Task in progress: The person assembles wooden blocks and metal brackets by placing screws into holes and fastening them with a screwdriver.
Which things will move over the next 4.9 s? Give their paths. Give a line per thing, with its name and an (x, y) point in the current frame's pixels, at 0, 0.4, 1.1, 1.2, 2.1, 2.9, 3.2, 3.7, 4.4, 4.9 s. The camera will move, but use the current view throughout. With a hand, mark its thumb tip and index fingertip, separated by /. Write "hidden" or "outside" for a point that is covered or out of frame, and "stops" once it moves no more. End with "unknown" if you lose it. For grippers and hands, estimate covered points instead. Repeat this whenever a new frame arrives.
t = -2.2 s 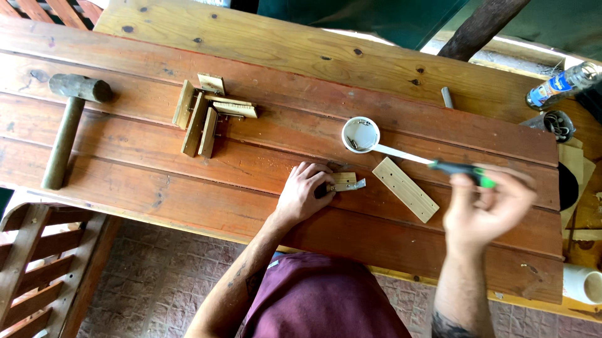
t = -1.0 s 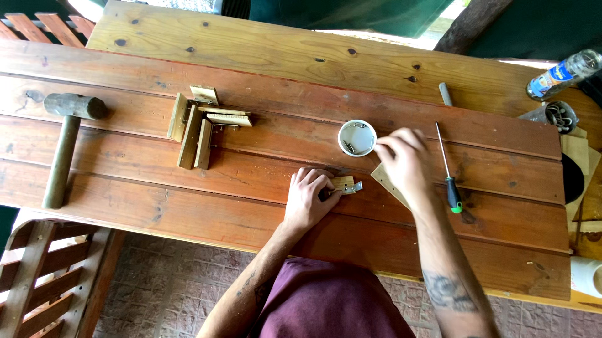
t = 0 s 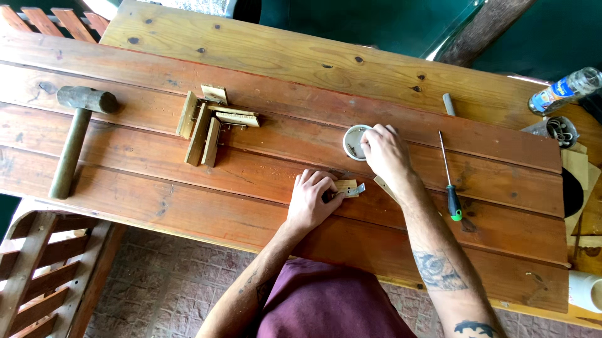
screwdriver with black and green handle: (450, 182) (450, 182) (450, 182) (450, 182) (450, 182) (507, 199) (412, 210) (385, 196) (384, 191) (382, 187)
small metal screw: hidden (339, 185) (347, 192) (347, 191) (348, 191) hidden hidden (357, 195) stops
left hand: (342, 197)/(332, 193) (343, 196)/(336, 190) (343, 196)/(339, 191) (342, 196)/(339, 191) (346, 199)/(344, 188) stops
right hand: (365, 147)/(365, 146) (348, 179)/(345, 182) (351, 188)/(351, 190) (352, 188)/(354, 190) (386, 196)/(384, 179) (509, 199)/(527, 186) (447, 222)/(471, 200) (404, 204)/(400, 179) (378, 191)/(398, 175) (390, 193)/(391, 176)

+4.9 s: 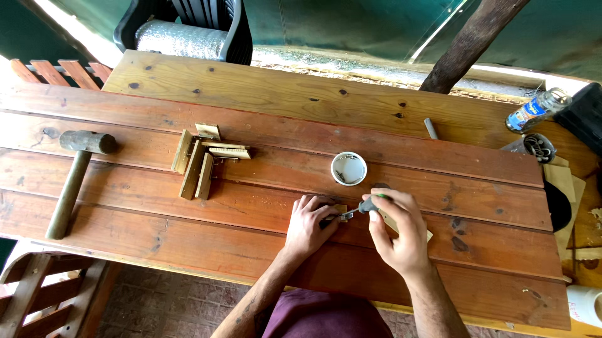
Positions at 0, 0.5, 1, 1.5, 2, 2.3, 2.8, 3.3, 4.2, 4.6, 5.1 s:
screwdriver with black and green handle: (364, 207) (362, 213) (363, 217) (360, 214) (364, 216) (363, 210) (360, 209) (398, 200) (457, 211) stops
small wooden block with metal bracket: (339, 212) (339, 212) (339, 212) (339, 212) (339, 212) (339, 212) (339, 212) (339, 214) (325, 208) (316, 198) (322, 195)
long wooden slat with drilled holes: (397, 221) (397, 221) (397, 221) (397, 221) (397, 221) (397, 221) (397, 221) (397, 221) (397, 221) (372, 225) (356, 225)
left hand: (339, 220)/(337, 215) (340, 223)/(339, 213) (341, 219)/(339, 213) (342, 219)/(340, 210) (340, 222)/(338, 214) (340, 223)/(338, 214) (341, 221)/(339, 211) (341, 223)/(338, 210) (337, 219)/(326, 197) (321, 207)/(321, 182) (321, 200)/(325, 185)
right hand: (374, 213)/(372, 196) (371, 221)/(376, 206) (364, 221)/(379, 212) (370, 224)/(372, 210) (363, 220)/(375, 211) (366, 215)/(367, 192) (363, 215)/(367, 202) (408, 202)/(425, 187) (432, 219)/(436, 216) (362, 235)/(365, 222) (337, 237)/(341, 225)

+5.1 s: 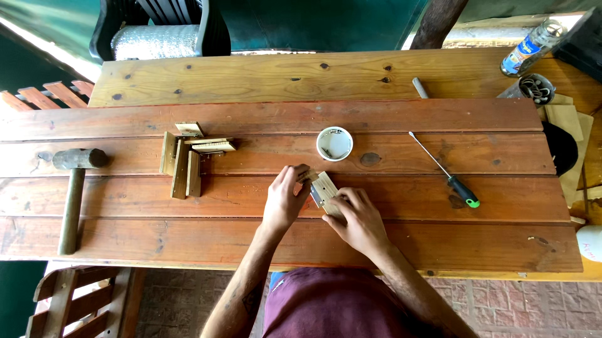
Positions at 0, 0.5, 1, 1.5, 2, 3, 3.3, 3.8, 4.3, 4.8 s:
left hand: (307, 182)/(308, 167) (313, 181)/(315, 168) (314, 184)/(312, 172) (305, 186)/(304, 175) (306, 184)/(303, 180) (315, 199)/(312, 187) (314, 198)/(312, 183) stops
right hand: (329, 216)/(331, 204) (325, 216)/(322, 209) (323, 217)/(323, 210) (322, 217)/(323, 208) (323, 216)/(323, 208) (330, 244)/(326, 221) (323, 251)/(322, 223) (319, 248)/(321, 223) stops

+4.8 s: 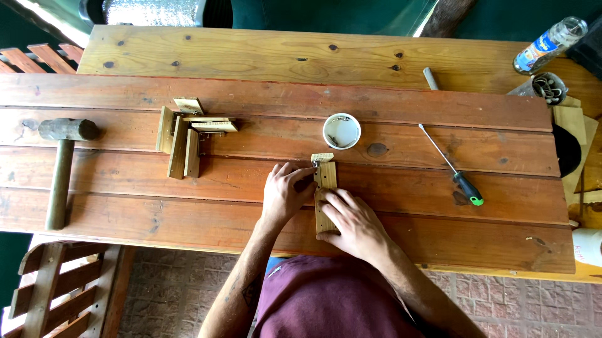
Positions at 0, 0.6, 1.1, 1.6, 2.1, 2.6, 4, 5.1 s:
screwdriver with black and green handle: (453, 168) (453, 168) (453, 168) (453, 168) (453, 168) (453, 168) (452, 171) (330, 166)
small metal screw: hidden hidden hidden hidden (316, 170) (314, 170) (313, 169) (303, 174)
right hand: (320, 235)/(320, 210) (349, 125)/(349, 121) (349, 125)/(348, 123) (346, 123)/(347, 120) (322, 172)/(321, 173) (319, 176)/(318, 174) (454, 199)/(467, 181) (339, 168)/(342, 142)

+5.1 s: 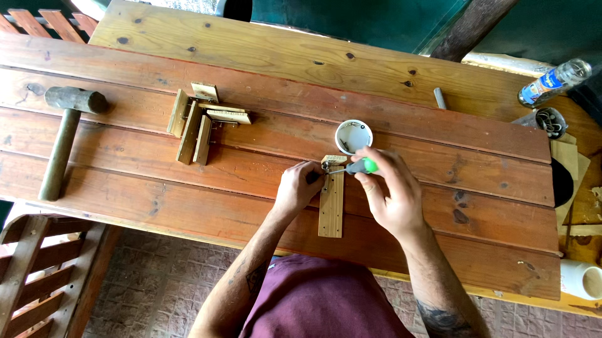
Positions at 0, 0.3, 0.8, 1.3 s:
right hand: (361, 171)/(369, 146) (344, 171)/(349, 153) (345, 165)/(347, 148) (352, 161)/(362, 143)

